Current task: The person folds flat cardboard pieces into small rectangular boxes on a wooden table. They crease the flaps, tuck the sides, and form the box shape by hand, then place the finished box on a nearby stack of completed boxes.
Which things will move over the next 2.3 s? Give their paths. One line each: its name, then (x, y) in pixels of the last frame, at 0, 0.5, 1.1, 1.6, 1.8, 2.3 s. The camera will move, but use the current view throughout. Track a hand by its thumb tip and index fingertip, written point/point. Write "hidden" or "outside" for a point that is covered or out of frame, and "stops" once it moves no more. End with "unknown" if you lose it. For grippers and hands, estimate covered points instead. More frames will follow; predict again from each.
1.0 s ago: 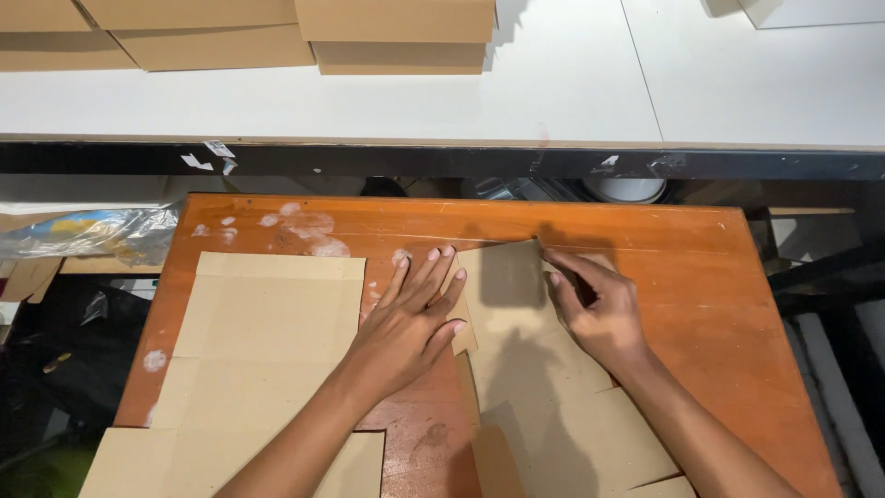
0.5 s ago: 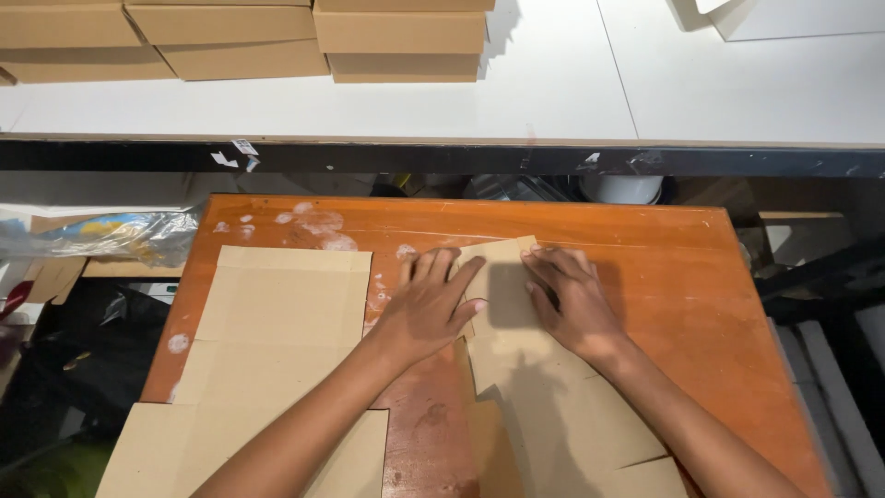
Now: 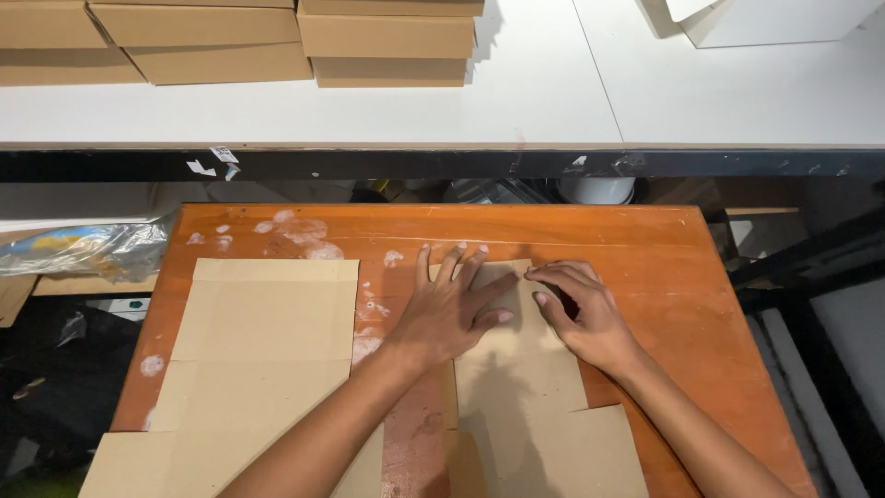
right hand: (537, 293)/(526, 273) (516, 293)/(520, 266) (511, 288)/(521, 260) (528, 343)/(529, 295) (535, 354)/(548, 296) (515, 366)/(517, 317)

